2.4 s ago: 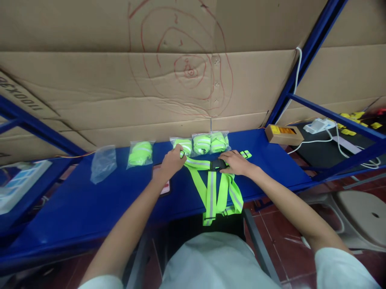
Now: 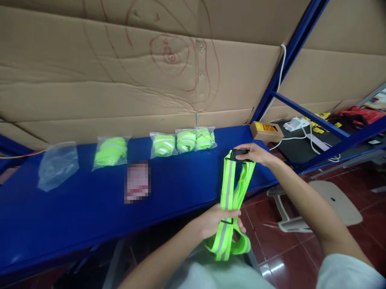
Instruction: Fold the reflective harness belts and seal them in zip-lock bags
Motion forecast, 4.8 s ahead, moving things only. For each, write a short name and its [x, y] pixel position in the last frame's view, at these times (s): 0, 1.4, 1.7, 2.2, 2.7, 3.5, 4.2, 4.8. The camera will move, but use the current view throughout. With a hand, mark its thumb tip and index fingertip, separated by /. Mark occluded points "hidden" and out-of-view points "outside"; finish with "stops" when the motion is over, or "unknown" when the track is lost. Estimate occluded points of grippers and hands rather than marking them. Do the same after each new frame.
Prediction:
neon green reflective harness belt: [232, 199] [228, 193] [230, 181] [234, 186] [230, 190] [228, 194] [233, 191] [234, 190]
left hand: [242, 215]/[239, 214] [232, 208]/[231, 213] [227, 191]/[223, 196] [239, 180]/[238, 171] [249, 191]/[253, 186] [245, 193]/[252, 183] [255, 193]/[257, 182] [259, 203]/[261, 188]
right hand: [235, 157]/[232, 151] [231, 155]/[229, 148] [231, 153]/[229, 147] [231, 153]/[230, 147] [231, 152]/[229, 147] [232, 166]/[226, 160] [228, 164]/[220, 157] [232, 175]/[224, 167]

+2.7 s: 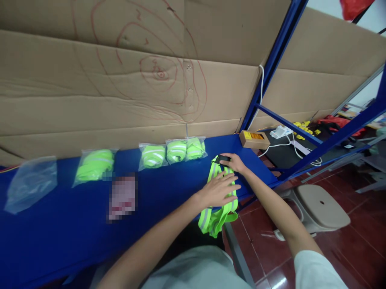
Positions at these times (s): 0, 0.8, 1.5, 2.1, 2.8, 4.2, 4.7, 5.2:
neon green reflective harness belt: [220, 201] [217, 205] [223, 202] [224, 201] [222, 204] [222, 195] [221, 193] [224, 188]
left hand: [238, 201]/[241, 195] [235, 203]/[241, 192] [244, 203]/[246, 191] [249, 213]/[250, 197] [234, 201]/[238, 192] [211, 194]/[220, 189] [211, 207]/[218, 203] [226, 204]/[229, 194]
right hand: [220, 162]/[219, 156] [221, 176]/[215, 170] [217, 173]/[209, 167] [221, 185]/[213, 177] [211, 177]/[207, 167] [208, 170]/[208, 169] [207, 168]/[207, 168] [202, 165]/[205, 165]

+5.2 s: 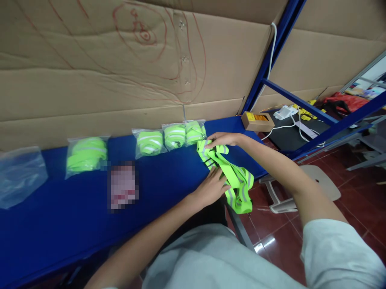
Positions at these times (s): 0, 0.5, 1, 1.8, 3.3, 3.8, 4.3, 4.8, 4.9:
neon green reflective harness belt: [228, 173] [227, 168] [222, 180] [222, 176] [216, 174] [207, 177] [209, 178] [211, 177] [210, 180]
left hand: [230, 188]/[233, 179] [233, 177]/[233, 175] [232, 223]/[226, 209] [226, 178]/[222, 181] [238, 191]/[233, 187] [231, 188]/[224, 178] [224, 206]/[223, 210] [222, 224]/[221, 235] [217, 221]/[217, 228]

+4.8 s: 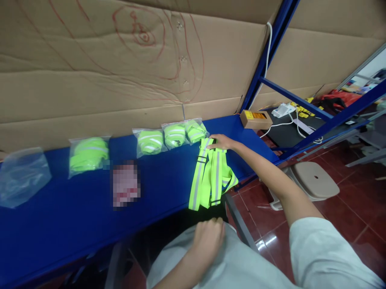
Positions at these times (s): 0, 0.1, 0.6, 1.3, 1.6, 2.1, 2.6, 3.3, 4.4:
left hand: [223, 220]/[222, 230] [218, 216]/[218, 224] [216, 190]/[215, 170] [210, 169]/[207, 166] [203, 170]/[202, 168] [196, 192]/[196, 191] [202, 192]/[205, 187] [225, 186]/[228, 166] [201, 151]/[204, 151]

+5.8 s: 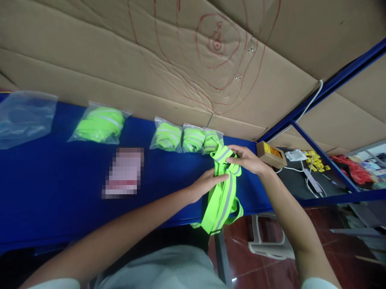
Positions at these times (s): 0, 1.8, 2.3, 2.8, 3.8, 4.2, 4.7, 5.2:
neon green reflective harness belt: [221, 189] [221, 202] [225, 202] [225, 202] [216, 210] [220, 206] [223, 205] [229, 202]
left hand: [228, 175]/[230, 174] [235, 191]/[234, 193] [240, 199]/[238, 201] [237, 201]/[237, 199] [231, 201]/[231, 201] [242, 200]/[235, 207] [237, 198]/[237, 200] [241, 225]/[238, 219]
right hand: [226, 161]/[221, 153] [224, 179]/[218, 168] [231, 189]/[226, 178] [227, 177]/[223, 168] [230, 194]/[219, 180] [231, 196]/[224, 173] [230, 190]/[224, 180] [235, 196]/[230, 181]

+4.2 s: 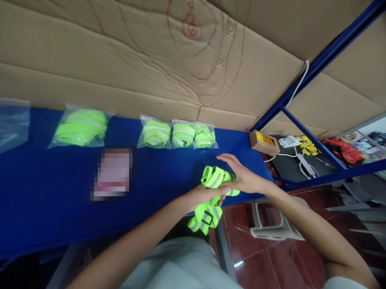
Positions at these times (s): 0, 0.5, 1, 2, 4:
neon green reflective harness belt: [211, 197] [216, 196] [219, 192] [210, 196] [206, 180]
left hand: [232, 189]/[226, 196] [228, 188]/[229, 189] [230, 213]/[229, 207] [224, 193]/[220, 188] unknown
right hand: [222, 186]/[214, 165] [221, 181]/[215, 171] [224, 185]/[219, 172] [217, 180]/[206, 171] [208, 191]/[205, 170]

